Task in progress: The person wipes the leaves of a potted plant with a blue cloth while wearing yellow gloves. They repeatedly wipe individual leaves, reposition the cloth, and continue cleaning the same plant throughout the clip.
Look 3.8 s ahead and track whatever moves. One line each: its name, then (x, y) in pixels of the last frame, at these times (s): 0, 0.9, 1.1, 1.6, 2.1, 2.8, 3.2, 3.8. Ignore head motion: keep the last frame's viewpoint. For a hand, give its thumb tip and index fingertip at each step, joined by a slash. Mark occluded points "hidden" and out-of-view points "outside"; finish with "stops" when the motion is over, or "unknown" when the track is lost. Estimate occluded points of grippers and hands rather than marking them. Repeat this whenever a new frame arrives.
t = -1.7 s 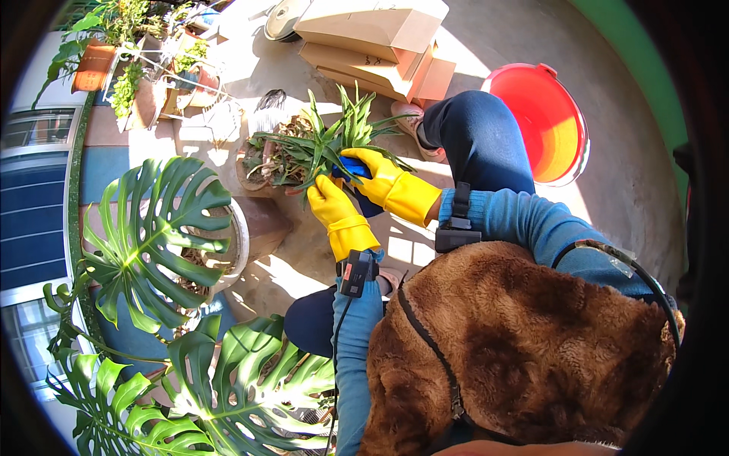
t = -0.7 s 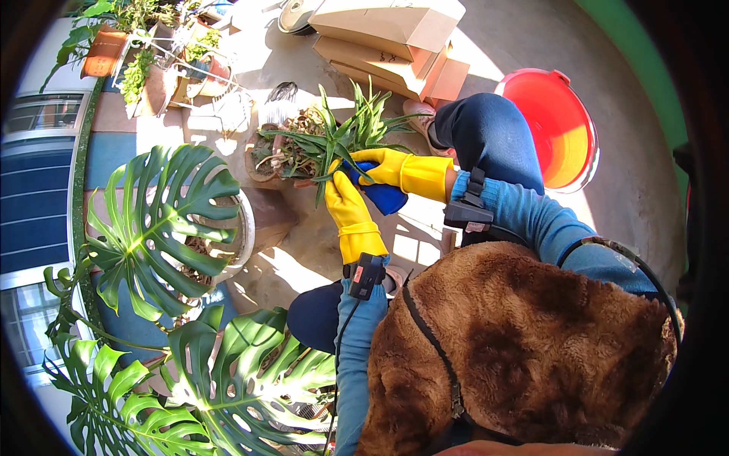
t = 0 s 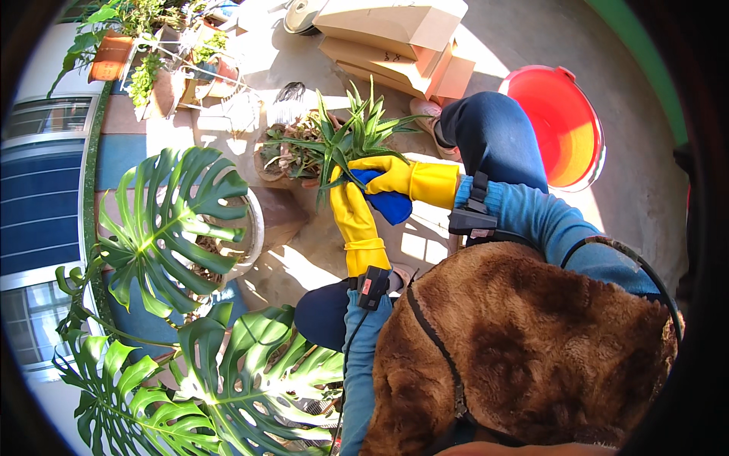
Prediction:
blue cleaning cloth: (384, 198) (386, 205) (388, 206) (389, 206) (389, 231) (390, 238) (396, 245) (339, 138)
left hand: (349, 184)/(340, 167) (356, 187)/(339, 168) (357, 187)/(341, 168) (360, 186)/(342, 168) (356, 223)/(341, 199) (334, 234)/(338, 217) (321, 241)/(332, 230) (343, 198)/(309, 182)
right hand: (364, 192)/(345, 167) (365, 198)/(346, 172) (366, 198)/(347, 174) (368, 200)/(343, 180) (369, 232)/(345, 218) (376, 241)/(355, 236) (390, 247)/(362, 245) (359, 141)/(329, 128)

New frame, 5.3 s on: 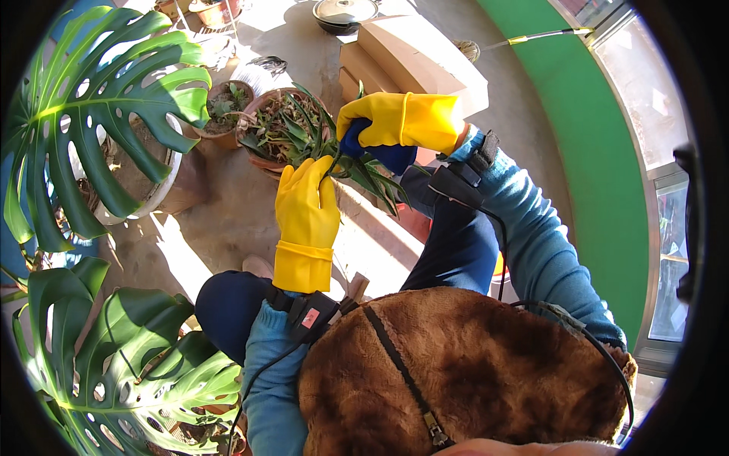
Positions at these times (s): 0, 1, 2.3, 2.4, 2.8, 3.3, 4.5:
blue cleaning cloth: (376, 148) (371, 152) (360, 145) (357, 143) (355, 144) (371, 157) (373, 166)
left hand: (326, 177)/(328, 161) (323, 171)/(322, 165) (326, 156)/(321, 126) (327, 154)/(322, 126) (328, 152)/(326, 128) (330, 149)/(325, 130) (317, 143)/(321, 127)
right hand: (355, 143)/(345, 134) (358, 139)/(351, 123) (375, 164)/(353, 127) (375, 165)/(355, 126) (374, 160)/(356, 128) (353, 152)/(339, 133) (358, 160)/(341, 139)

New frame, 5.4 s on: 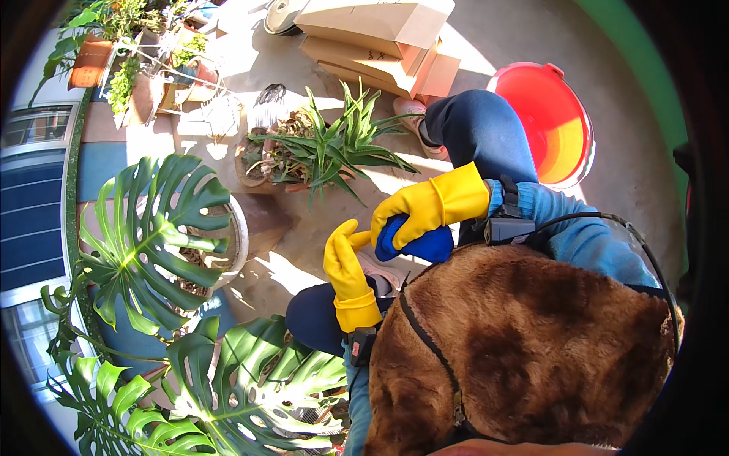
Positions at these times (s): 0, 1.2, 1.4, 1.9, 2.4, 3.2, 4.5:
blue cleaning cloth: (415, 241) (378, 218) (368, 251) (368, 238) (379, 241) (399, 158) (360, 167)
left hand: (335, 233)/(347, 222) (343, 221)/(349, 206) (326, 255)/(329, 233) (322, 243)/(325, 227) (334, 232)/(342, 227) (345, 154)/(325, 155) (353, 155)/(337, 147)
right hand: (395, 249)/(376, 241) (398, 233)/(359, 196) (418, 231)/(385, 195) (368, 259)/(331, 210) (390, 257)/(356, 238) (369, 134)/(359, 128) (352, 158)/(338, 144)

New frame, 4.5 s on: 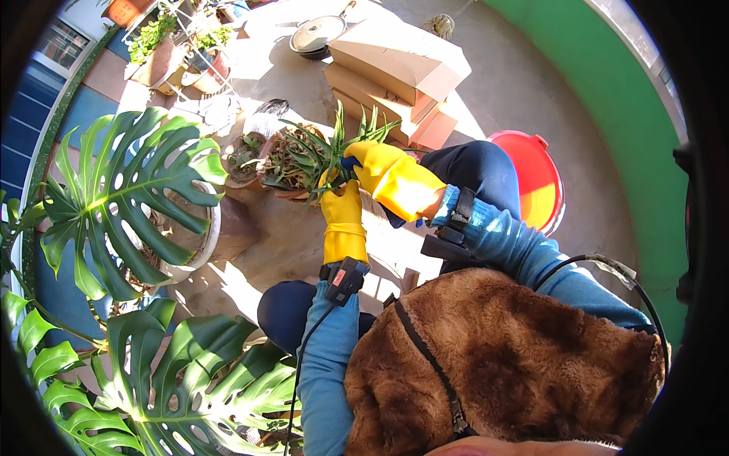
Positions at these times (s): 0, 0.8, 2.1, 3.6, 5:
blue cleaning cloth: (367, 182) (377, 195) (381, 200) (372, 252) (378, 273)
left hand: (350, 178)/(336, 168) (356, 180)/(341, 167) (358, 180)/(344, 167) (336, 244)/(360, 222) (364, 263)/(364, 251)
right hand: (362, 172)/(353, 157) (359, 173)/(350, 163) (360, 175)/(348, 166) (357, 238)/(334, 220) (368, 258)/(351, 236)

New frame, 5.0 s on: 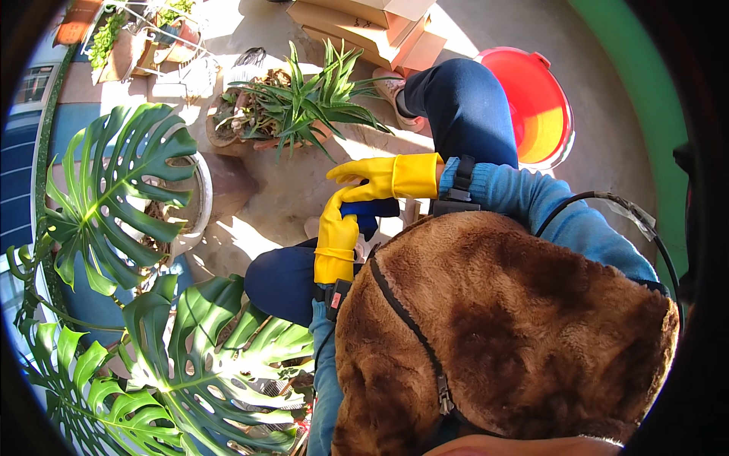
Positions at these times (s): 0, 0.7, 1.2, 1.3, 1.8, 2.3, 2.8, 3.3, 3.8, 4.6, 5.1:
blue cleaning cloth: (364, 212) (357, 198) (355, 192) (357, 195) (357, 198) (376, 186) (360, 169) (339, 157) (324, 150) (326, 155) (334, 158)
left hand: (351, 203)/(351, 190) (346, 202)/(338, 181) (335, 191)/(327, 178) (336, 193)/(330, 183) (346, 196)/(341, 183) (338, 182)/(338, 172) (306, 145)/(309, 146) (311, 144)/(304, 131) (311, 149)/(301, 137) (315, 149)/(304, 138) (315, 150)/(309, 136)
right hand: (347, 200)/(331, 177) (344, 202)/(341, 197) (349, 193)/(333, 167) (351, 197)/(334, 172) (363, 216)/(341, 186) (372, 184)/(359, 166) (353, 153)/(353, 152) (328, 142)/(328, 133) (316, 132)/(314, 143) (310, 126)/(314, 146) (310, 133)/(315, 143)

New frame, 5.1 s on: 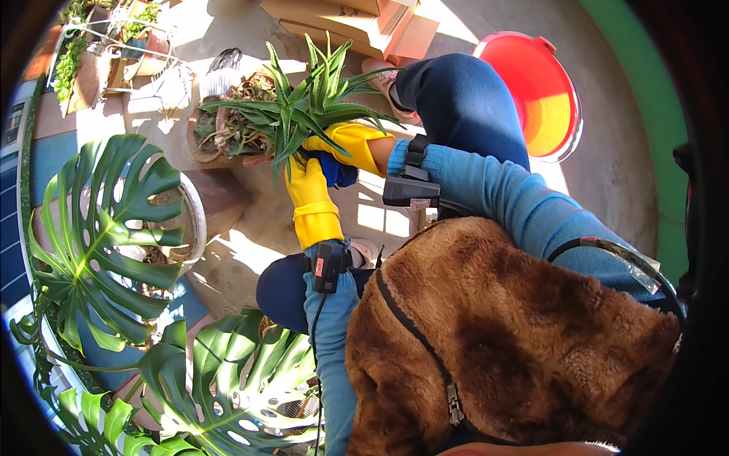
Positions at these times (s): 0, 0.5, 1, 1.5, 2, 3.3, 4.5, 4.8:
blue cleaning cloth: (334, 168) (343, 170) (369, 212) (395, 220) (397, 213) (393, 190) (369, 209) (367, 208)
left hand: (310, 158)/(301, 143) (325, 158)/(307, 139) (297, 182)/(298, 166) (175, 408)/(77, 310) unknown
right hand: (304, 143)/(310, 152) (315, 155)/(321, 160) (349, 225)/(345, 208) (376, 234)/(359, 223) (381, 226)/(370, 218) (381, 186)/(374, 179) (371, 195)/(364, 182) (363, 179)/(353, 178)

